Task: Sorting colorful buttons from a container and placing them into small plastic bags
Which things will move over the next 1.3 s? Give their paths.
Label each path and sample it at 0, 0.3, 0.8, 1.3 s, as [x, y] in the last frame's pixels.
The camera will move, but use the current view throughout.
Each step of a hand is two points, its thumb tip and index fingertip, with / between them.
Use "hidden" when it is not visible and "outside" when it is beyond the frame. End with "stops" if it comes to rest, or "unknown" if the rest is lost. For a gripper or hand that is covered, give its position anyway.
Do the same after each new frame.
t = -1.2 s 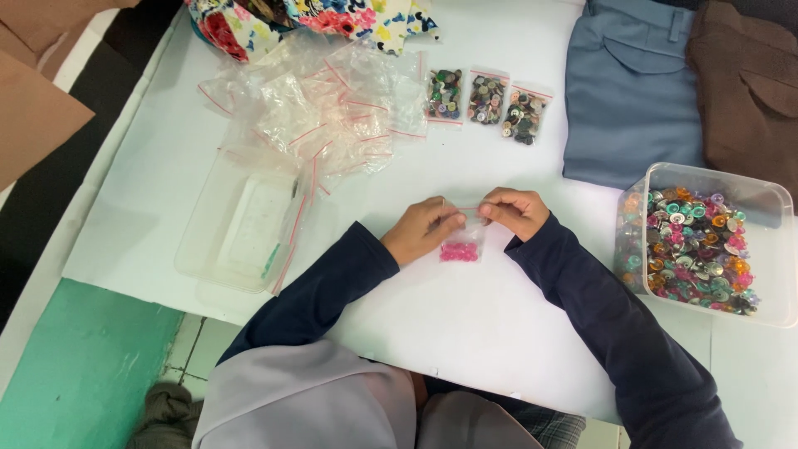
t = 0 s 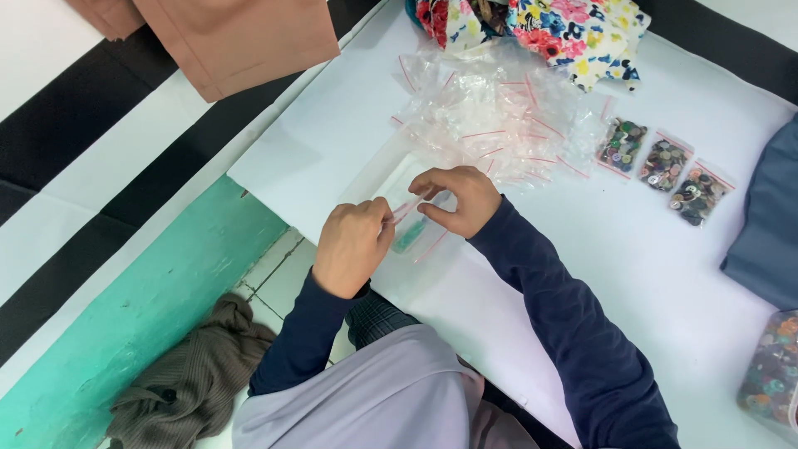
left hand: [389, 221]/[384, 224] [409, 249]/[395, 218] [419, 275]/[403, 205] [404, 254]/[409, 215]
right hand: [416, 206]/[414, 191] [423, 214]/[421, 211] [426, 214]/[415, 212] [431, 219]/[419, 221]

